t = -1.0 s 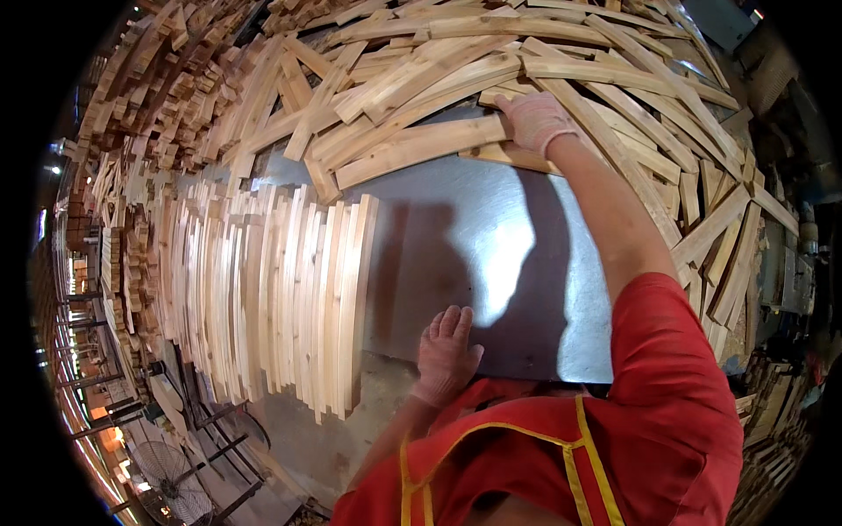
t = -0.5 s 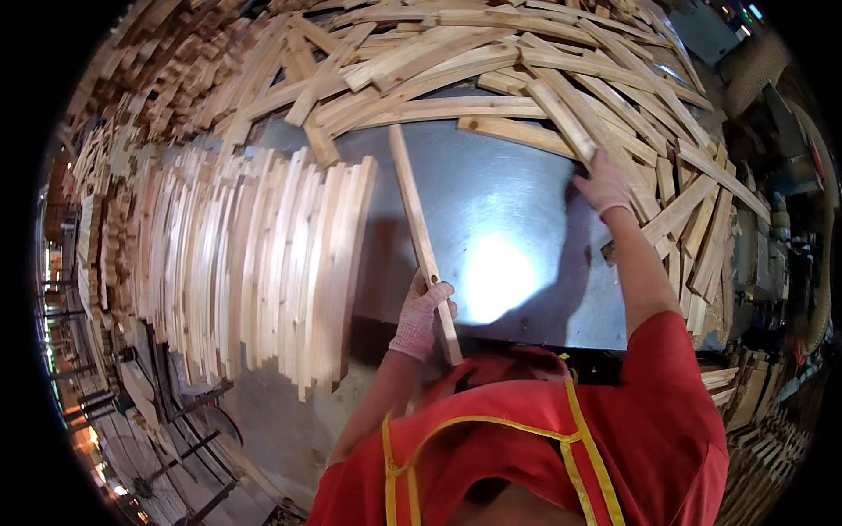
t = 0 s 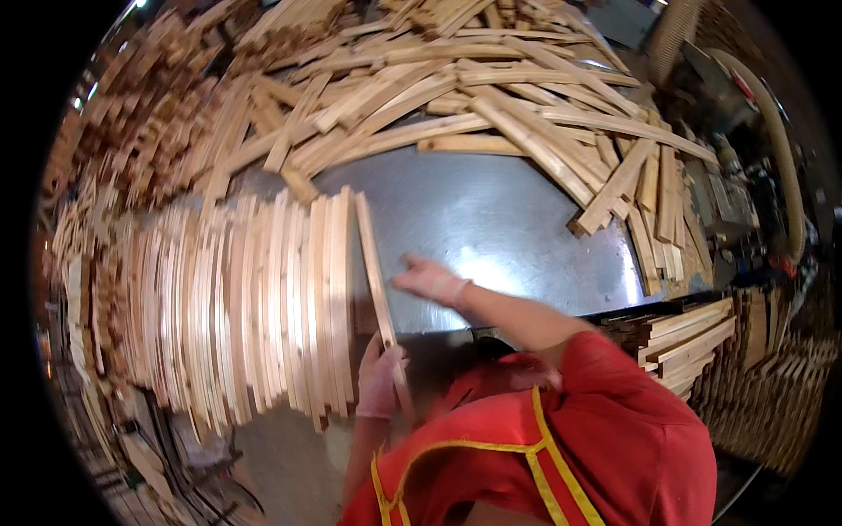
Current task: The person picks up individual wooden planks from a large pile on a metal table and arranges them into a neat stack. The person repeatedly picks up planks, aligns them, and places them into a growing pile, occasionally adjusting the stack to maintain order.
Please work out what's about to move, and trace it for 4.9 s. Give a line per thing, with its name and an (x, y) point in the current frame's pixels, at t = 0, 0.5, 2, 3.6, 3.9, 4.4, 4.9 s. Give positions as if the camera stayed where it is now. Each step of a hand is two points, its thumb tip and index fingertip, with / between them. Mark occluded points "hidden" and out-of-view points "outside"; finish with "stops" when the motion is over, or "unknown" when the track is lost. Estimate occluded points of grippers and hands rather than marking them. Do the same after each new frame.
pale wooden plank: (380, 296) (354, 293) stops
pale wooden plank: (533, 147) (533, 147) (474, 173) (381, 293) stops
pale wooden plank: (550, 139) (521, 159) (369, 292) stops
tan wooden plank: (616, 187) (616, 187) (616, 187) (619, 195) (544, 249) (510, 262) (409, 290)
pale wooden plank: hidden (589, 99) (589, 99) (589, 99) (589, 99) (513, 170) (445, 284)
left hand: (399, 353)/(385, 331) (424, 345)/(397, 315) (395, 351)/(363, 323) (418, 351)/(400, 319) (486, 337)/(469, 299) (474, 349)/(461, 315) (429, 363)/(416, 345)
right hand: (396, 282)/(407, 262) (525, 163)/(539, 149) (467, 205)/(483, 193) (591, 238)/(613, 230) (525, 278)/(538, 270) (514, 196)/(511, 162) (444, 283)/(454, 276)

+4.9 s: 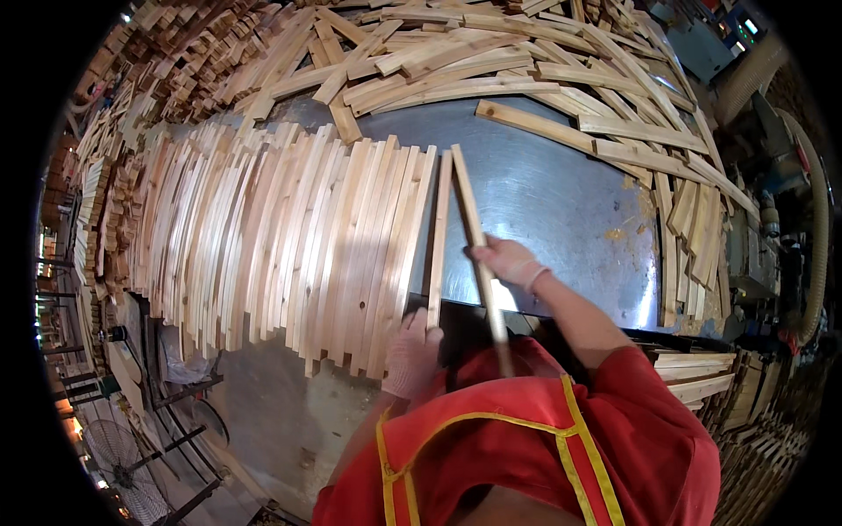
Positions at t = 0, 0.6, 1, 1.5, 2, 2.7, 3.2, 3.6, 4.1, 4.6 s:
tan wooden plank: (438, 250) (418, 235) (418, 235) hidden hidden hidden hidden hidden hidden hidden
pale wooden plank: (478, 252) (431, 241) (431, 241) hidden hidden hidden hidden hidden hidden hidden
pale wooden plank: (650, 160) (665, 160) (622, 175) (449, 254) hidden hidden hidden hidden hidden hidden
bundle of aligned wooden planks: hidden hidden hidden (413, 247) (462, 250) (470, 181) (473, 221) (430, 242) (399, 247) (433, 230)
left hand: (437, 329)/(428, 307) (410, 310)/(407, 274) (417, 301)/(419, 275) (402, 328)/(372, 305) (436, 378)/(436, 369) (470, 198)/(418, 181) (429, 243)/(406, 200) (354, 305)/(338, 275) (312, 331)/(323, 340) (391, 317)/(395, 295)
right hand: (474, 252)/(483, 248) (644, 173)/(659, 142) (626, 196)/(608, 165) (460, 222)/(474, 227) (475, 215)/(493, 193) (497, 174)/(497, 157) (519, 212)/(510, 196) (480, 268)/(482, 243) (471, 264)/(474, 243) (490, 237)/(493, 220)

